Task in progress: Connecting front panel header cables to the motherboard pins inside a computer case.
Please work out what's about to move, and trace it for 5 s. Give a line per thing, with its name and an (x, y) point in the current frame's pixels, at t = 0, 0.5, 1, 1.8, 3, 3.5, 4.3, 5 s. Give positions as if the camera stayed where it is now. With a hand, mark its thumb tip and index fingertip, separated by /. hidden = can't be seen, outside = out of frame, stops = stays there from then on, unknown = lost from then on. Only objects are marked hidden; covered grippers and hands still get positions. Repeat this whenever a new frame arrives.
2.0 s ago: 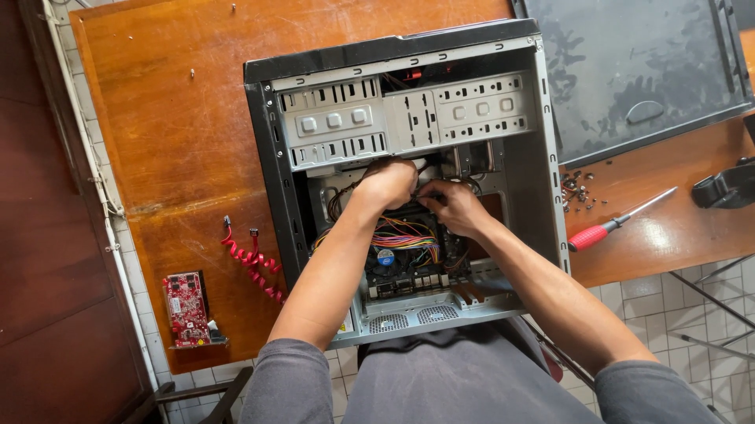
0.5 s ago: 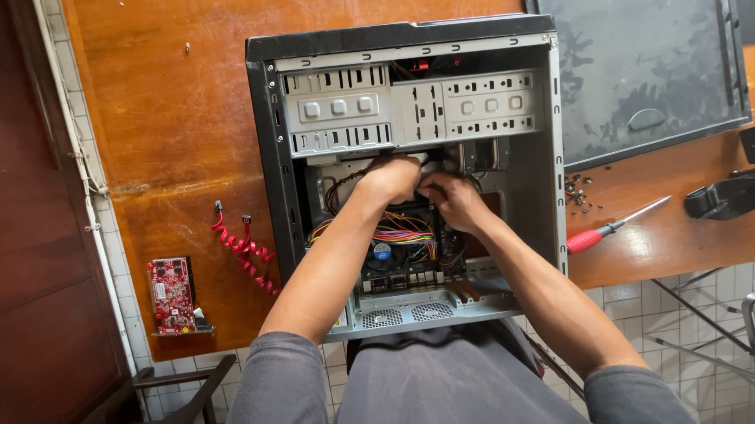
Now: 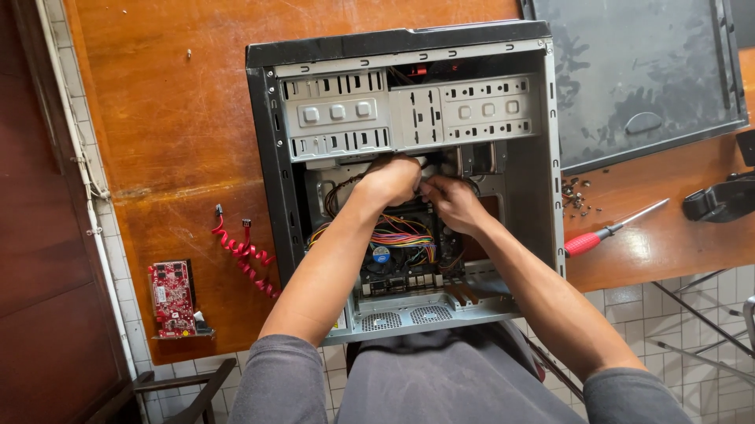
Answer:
right hand: (424, 188)/(420, 194) (420, 189)/(421, 200) (420, 191)/(420, 196) (422, 203)/(423, 203) stops

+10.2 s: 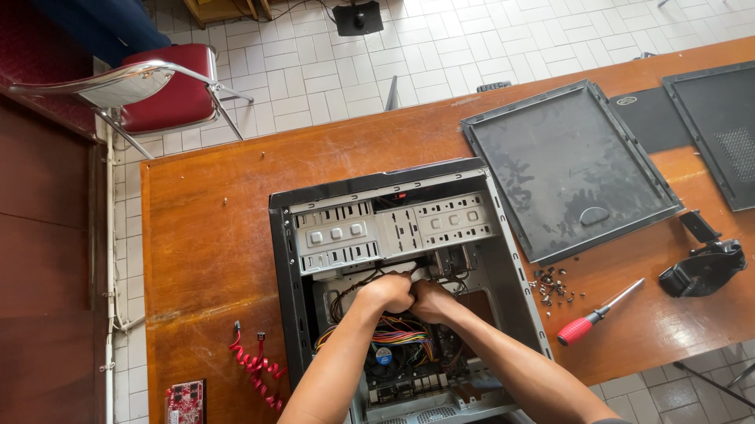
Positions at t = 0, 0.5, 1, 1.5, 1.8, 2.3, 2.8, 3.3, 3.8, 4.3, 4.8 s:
right hand: (406, 302)/(411, 308) (406, 303)/(413, 311) (407, 303)/(410, 305) (411, 305)/(411, 307) (411, 304)/(411, 307) (413, 296)/(411, 300) (413, 295)/(413, 301) (415, 292)/(416, 302) stops

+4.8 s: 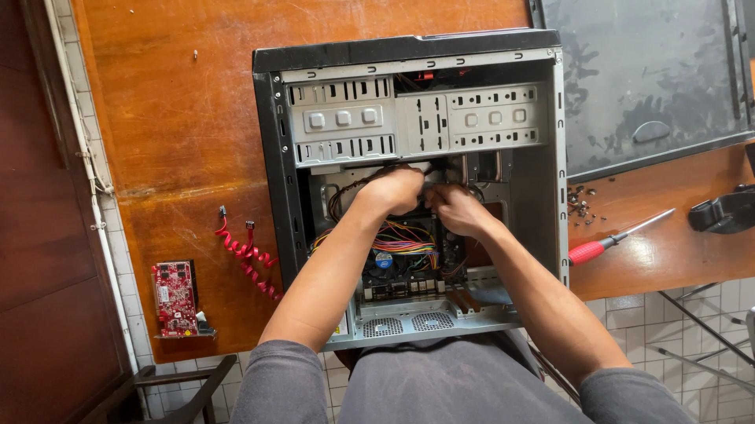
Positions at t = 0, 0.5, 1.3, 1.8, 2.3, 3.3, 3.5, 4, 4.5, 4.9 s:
left hand: (414, 202)/(410, 202) (413, 201)/(411, 200) (413, 197)/(409, 191) (412, 194)/(409, 186) (409, 202)/(412, 185) (411, 200)/(409, 206) (411, 200)/(408, 207) (412, 199)/(409, 205) (409, 199)/(408, 203) (410, 199)/(410, 199)
right hand: (433, 195)/(426, 207) (426, 196)/(423, 201) (428, 194)/(422, 197) (422, 192)/(421, 194) (426, 209)/(425, 207) (423, 208)/(421, 208) (424, 209)/(421, 208) (423, 210)/(421, 208) (422, 207)/(419, 205) (426, 203)/(422, 202)

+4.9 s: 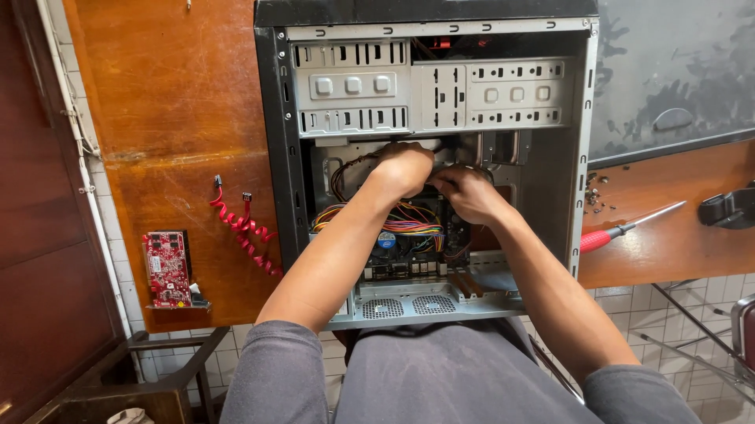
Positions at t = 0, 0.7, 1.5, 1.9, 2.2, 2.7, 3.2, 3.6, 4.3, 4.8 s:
left hand: (416, 178)/(415, 178) (420, 170)/(419, 173) (422, 175)/(423, 175) (419, 178)/(420, 179) (417, 180)/(417, 178) (419, 180)/(422, 171) (420, 179)/(423, 164) (415, 181)/(420, 164) (415, 183)/(410, 176) (413, 183)/(410, 178)

